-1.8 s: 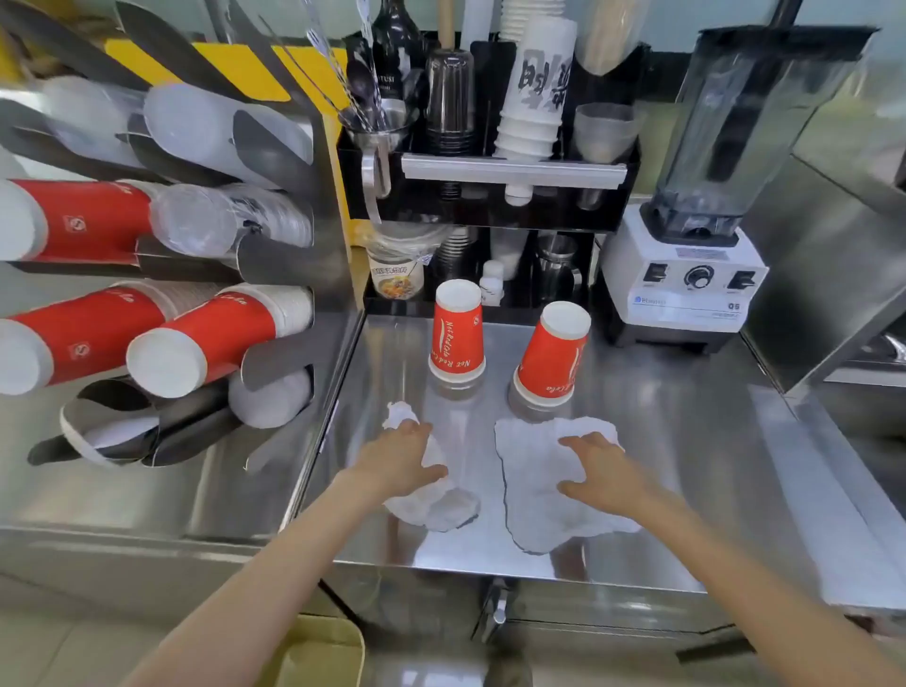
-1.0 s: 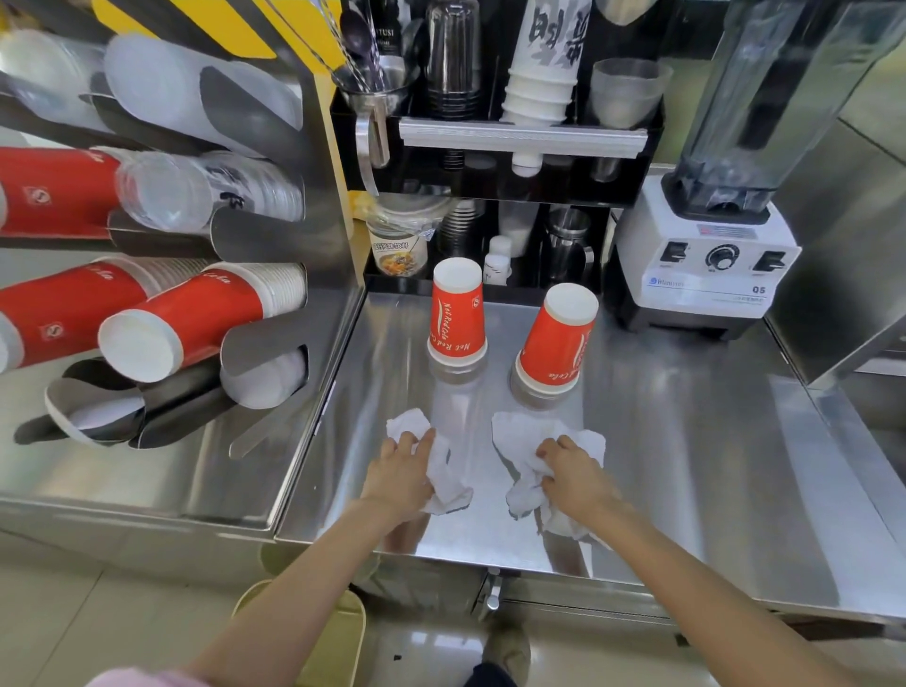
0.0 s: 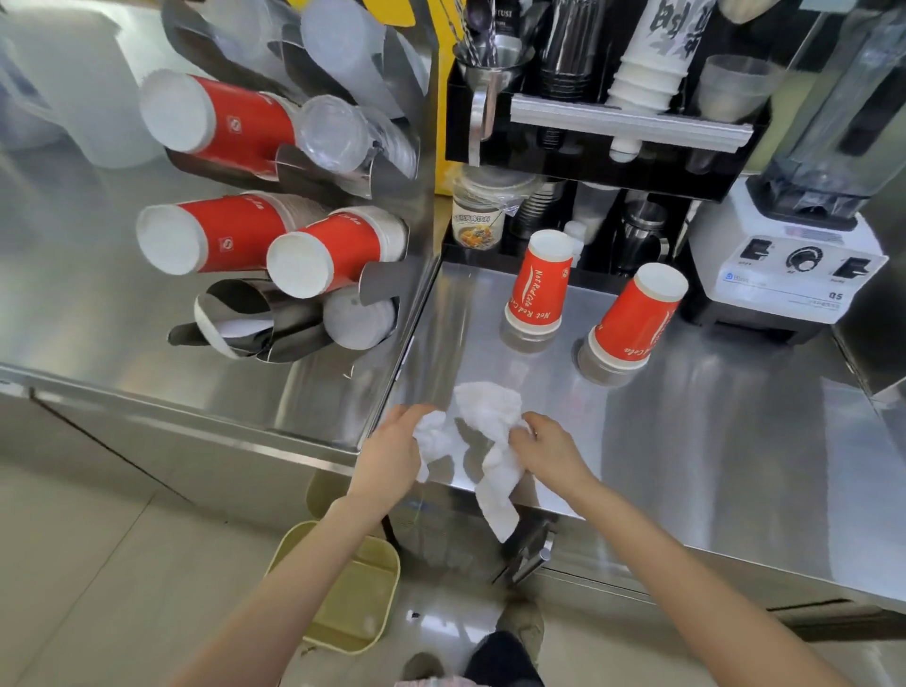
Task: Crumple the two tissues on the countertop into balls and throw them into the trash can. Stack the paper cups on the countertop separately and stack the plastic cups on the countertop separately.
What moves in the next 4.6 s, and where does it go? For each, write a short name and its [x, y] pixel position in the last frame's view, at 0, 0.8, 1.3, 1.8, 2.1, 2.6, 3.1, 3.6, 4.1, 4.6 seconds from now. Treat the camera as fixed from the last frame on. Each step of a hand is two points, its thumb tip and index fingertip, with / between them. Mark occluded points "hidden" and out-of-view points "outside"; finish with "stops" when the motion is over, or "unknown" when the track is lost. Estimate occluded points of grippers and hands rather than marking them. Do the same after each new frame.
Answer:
smaller white tissue: [436, 441] [293, 499] [258, 584] [263, 611] [286, 611] [317, 594] [305, 602] stops
larger white tissue: [494, 446] [373, 494] [356, 548] [344, 575] [361, 582] [369, 578] [364, 584] [355, 590] stops
left hand: [400, 434]/[433, 402] [275, 503]/[288, 481] [218, 599]/[243, 565] [230, 600]/[242, 594] [263, 608]/[271, 598] [306, 595]/[304, 579] [332, 596]/[319, 579] [286, 598]/[253, 582] [204, 601]/[143, 571] [204, 520]/[145, 461]
right hand: [516, 422]/[507, 429] [357, 464]/[353, 464] [321, 510]/[309, 528] [304, 545]/[306, 552] [318, 554]/[315, 567] [343, 567]/[337, 566] [350, 583]/[342, 567] [309, 595]/[298, 552] [235, 594]/[228, 525] [239, 512]/[244, 433]

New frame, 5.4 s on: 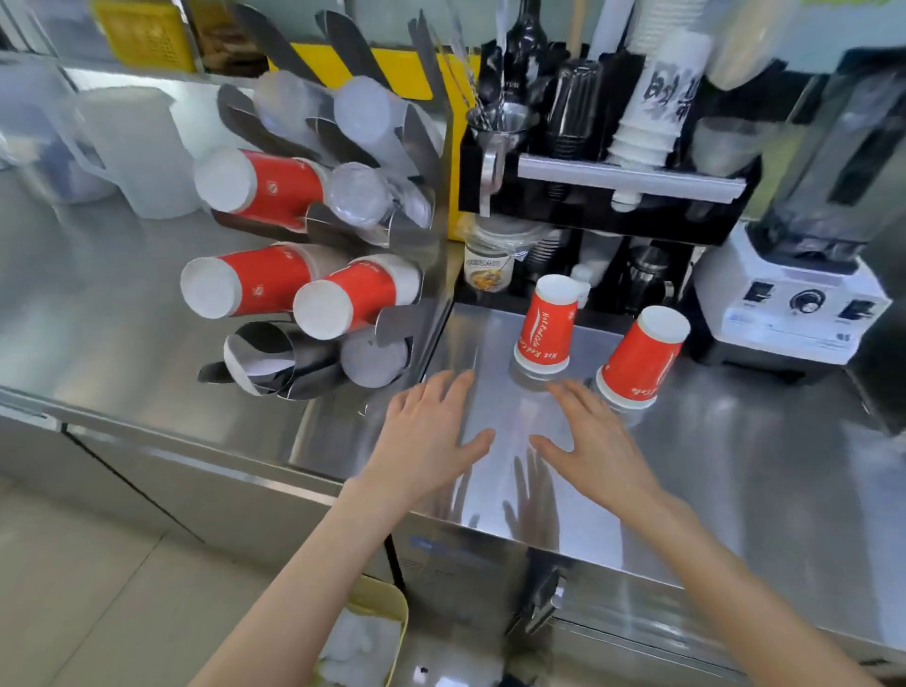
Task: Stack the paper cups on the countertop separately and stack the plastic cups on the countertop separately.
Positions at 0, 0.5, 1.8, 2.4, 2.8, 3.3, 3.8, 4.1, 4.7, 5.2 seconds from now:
red paper cup: [548, 326] [548, 326] [549, 290] [552, 270] [536, 367] [542, 381] [552, 383] stops
red paper cup: [641, 358] [641, 358] [641, 358] [641, 358] [641, 358] [641, 358] [641, 358] [644, 355] [653, 328] [617, 269]
left hand: [495, 422]/[473, 356] [563, 357]/[533, 303] [561, 272]/[545, 250] [560, 264]/[543, 227] [547, 363]/[525, 333] [552, 385]/[532, 349] [638, 328]/[632, 277] [667, 344]/[670, 294] [671, 304]/[672, 272] [639, 241]/[637, 192]
right hand: [531, 429]/[545, 371] [597, 369]/[604, 321] [554, 292]/[562, 260] [553, 287]/[563, 244] [541, 379]/[548, 341] [543, 394]/[551, 358] [665, 331]/[670, 300] [650, 363]/[679, 326] [660, 332]/[686, 294] [625, 274]/[644, 229]

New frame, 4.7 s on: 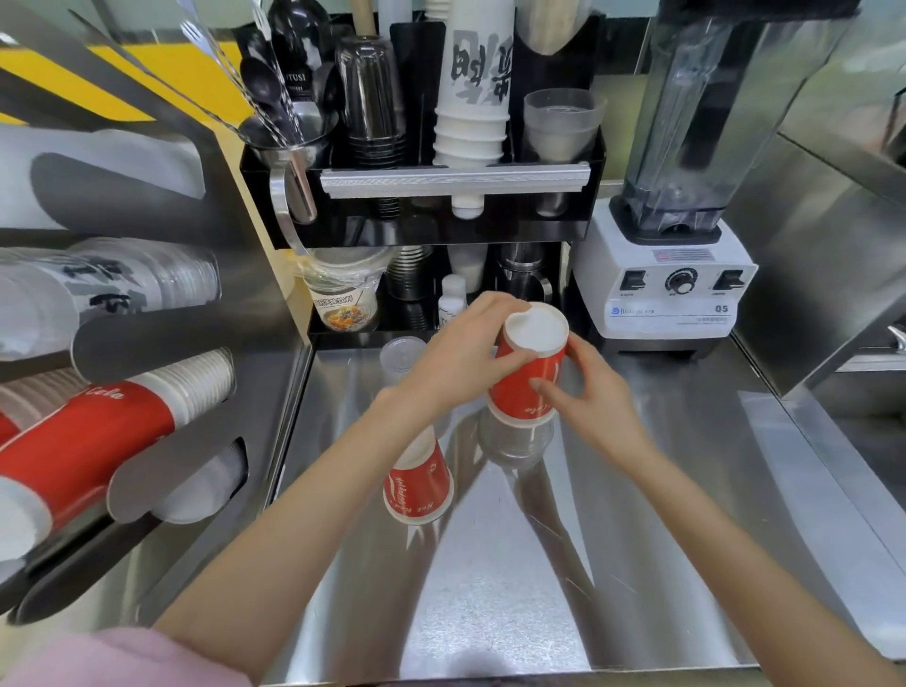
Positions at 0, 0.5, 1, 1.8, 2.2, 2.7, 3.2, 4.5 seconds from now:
red paper cup: [527, 364] [450, 324] [392, 420] [364, 471] [365, 463] stops
clear plastic cup: [403, 363] [403, 363] [403, 363] [403, 363] [403, 363] [393, 372] [386, 334] [492, 502]
left hand: [534, 346]/[529, 300] [459, 299]/[443, 227] [391, 402]/[372, 348] [366, 447]/[342, 399] [376, 383]/[356, 343] [408, 387]/[399, 346] [410, 347]/[404, 303] [500, 517]/[477, 456]
right hand: [531, 375]/[553, 319] [458, 338]/[474, 266] [396, 431]/[403, 367] [378, 477]/[373, 414] [413, 373]/[421, 322] [401, 370]/[409, 319] [401, 332]/[411, 280] [498, 502]/[492, 444]

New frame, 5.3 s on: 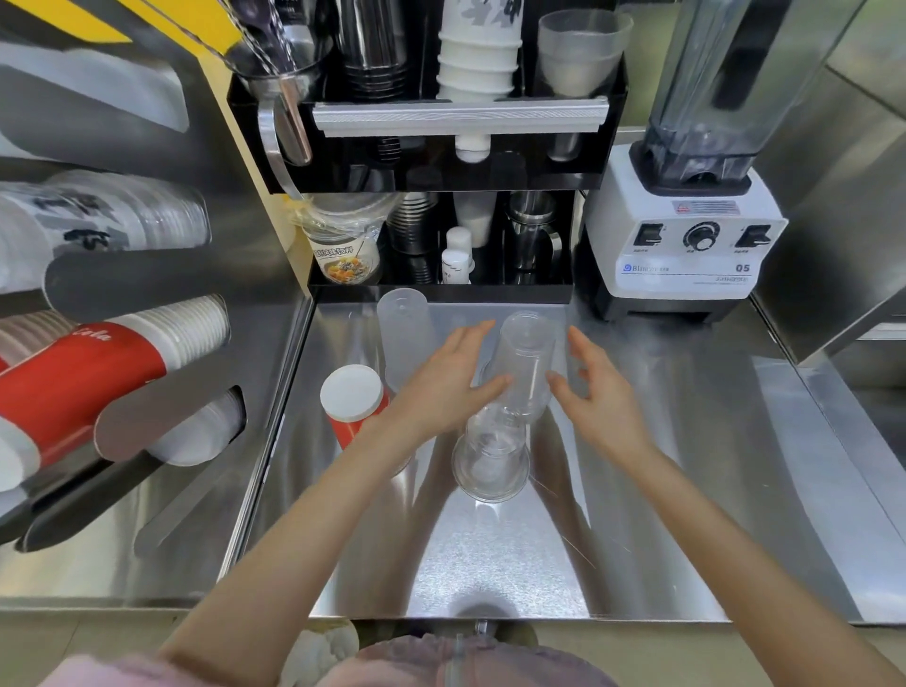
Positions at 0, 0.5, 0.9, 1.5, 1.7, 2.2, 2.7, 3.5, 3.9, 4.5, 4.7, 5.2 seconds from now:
clear plastic cup: [521, 365] [522, 362] [532, 334] [505, 375] [495, 409] [492, 449] stops
tall frosted plastic cup: hidden hidden [521, 364] [521, 364] [521, 364] [521, 364] [521, 364] [520, 344] [472, 252] [349, 230] [350, 254] [374, 292]
left hand: [512, 373]/[491, 313] [532, 358]/[513, 304] [534, 332]/[530, 272] [515, 386]/[500, 318] [500, 421]/[485, 362] [498, 456]/[480, 408] [475, 374]/[465, 346] [515, 377]/[505, 335] [476, 297]/[462, 240] [389, 277]/[372, 224] [389, 301]/[373, 252] [400, 341]/[386, 301]
right hand: [549, 372]/[566, 327] [526, 359]/[544, 317] [539, 332]/[559, 278] [509, 384]/[529, 315] [499, 418]/[510, 357] [498, 454]/[503, 404] [552, 389]/[549, 358] [524, 360]/[529, 308] [486, 277]/[487, 205] [388, 251]/[386, 185] [386, 277]/[383, 219] [403, 320]/[399, 277]

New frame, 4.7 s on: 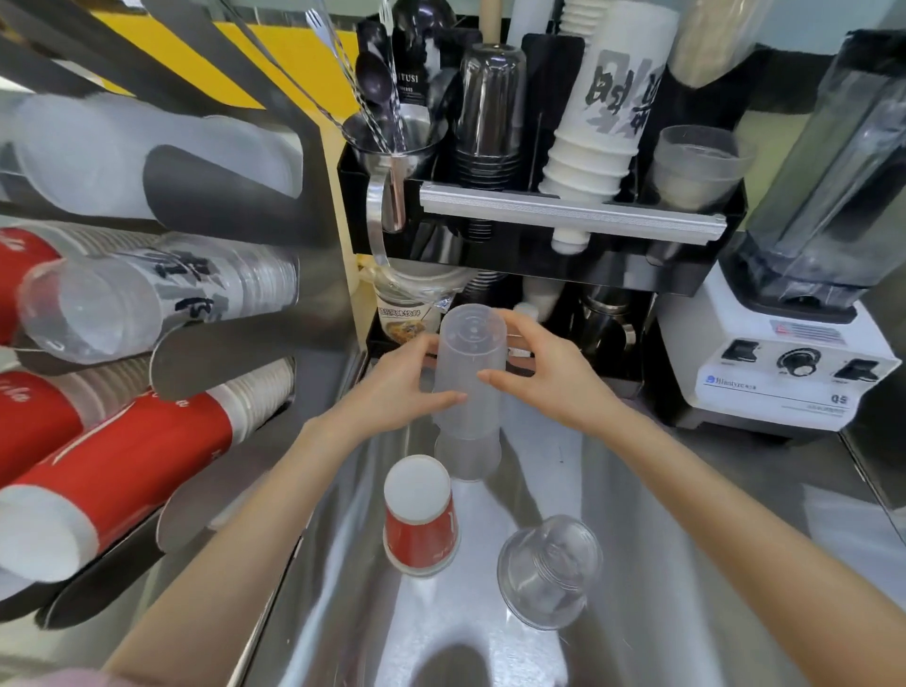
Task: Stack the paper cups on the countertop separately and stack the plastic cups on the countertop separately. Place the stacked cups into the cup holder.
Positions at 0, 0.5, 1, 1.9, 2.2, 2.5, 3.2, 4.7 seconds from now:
tall frosted plastic cup: [467, 450] hidden hidden [469, 415] [478, 392] [476, 370] [348, 276] hidden
tall frosted plastic cup: [470, 370] [467, 398] [467, 405] [473, 398] [483, 377] [482, 353] [356, 225] outside
left hand: [469, 393]/[456, 335] [465, 426]/[452, 378] [466, 441]/[447, 384] [466, 442]/[452, 397] [474, 425]/[452, 377] [474, 400]/[448, 339] [375, 318]/[311, 205] outside
right hand: [476, 372]/[478, 309] [474, 408]/[474, 359] [469, 427]/[493, 359] [465, 419]/[481, 365] [472, 406]/[492, 344] [473, 384]/[489, 303] [347, 320]/[343, 98] [39, 116]/outside

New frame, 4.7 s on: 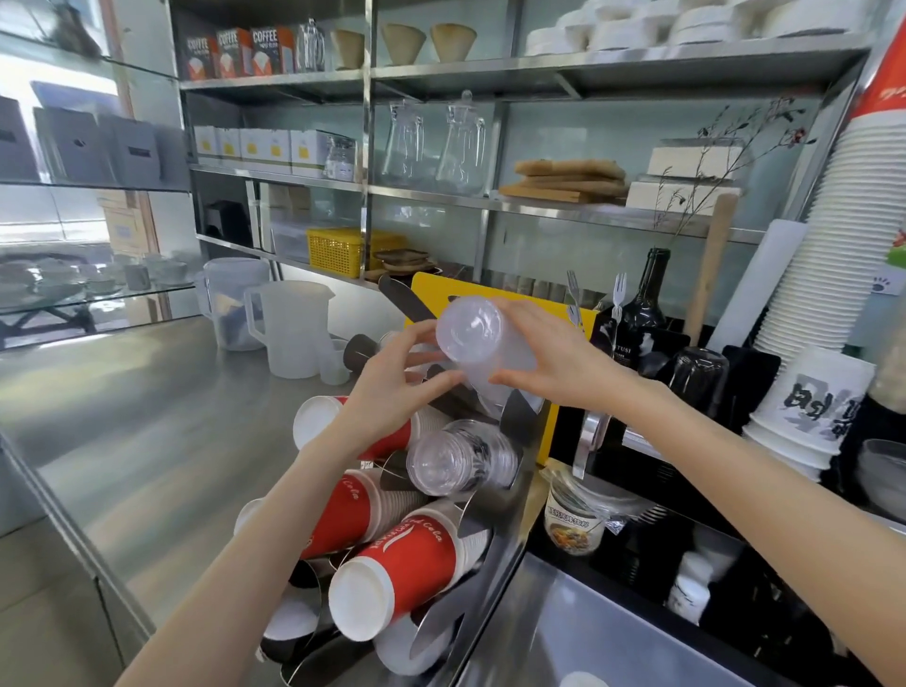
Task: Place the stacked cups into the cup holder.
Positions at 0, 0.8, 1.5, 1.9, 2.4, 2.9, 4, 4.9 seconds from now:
red paper cup: [583, 680] [583, 680] [583, 680] [583, 680] outside outside [429, 578] [376, 565]
tall frosted plastic cup: [484, 344] [476, 375] [479, 385] stops
left hand: [462, 371]/[447, 320] [479, 401]/[465, 339] [564, 511]/[542, 429] outside/[542, 576] outside outside [448, 659]/[404, 588] [398, 618]/[365, 554]
right hand: [484, 374]/[481, 294] [491, 380]/[488, 342] [582, 527]/[589, 443] outside/[619, 591] outside/[618, 686] outside [431, 668]/[461, 536] [387, 613]/[388, 518]

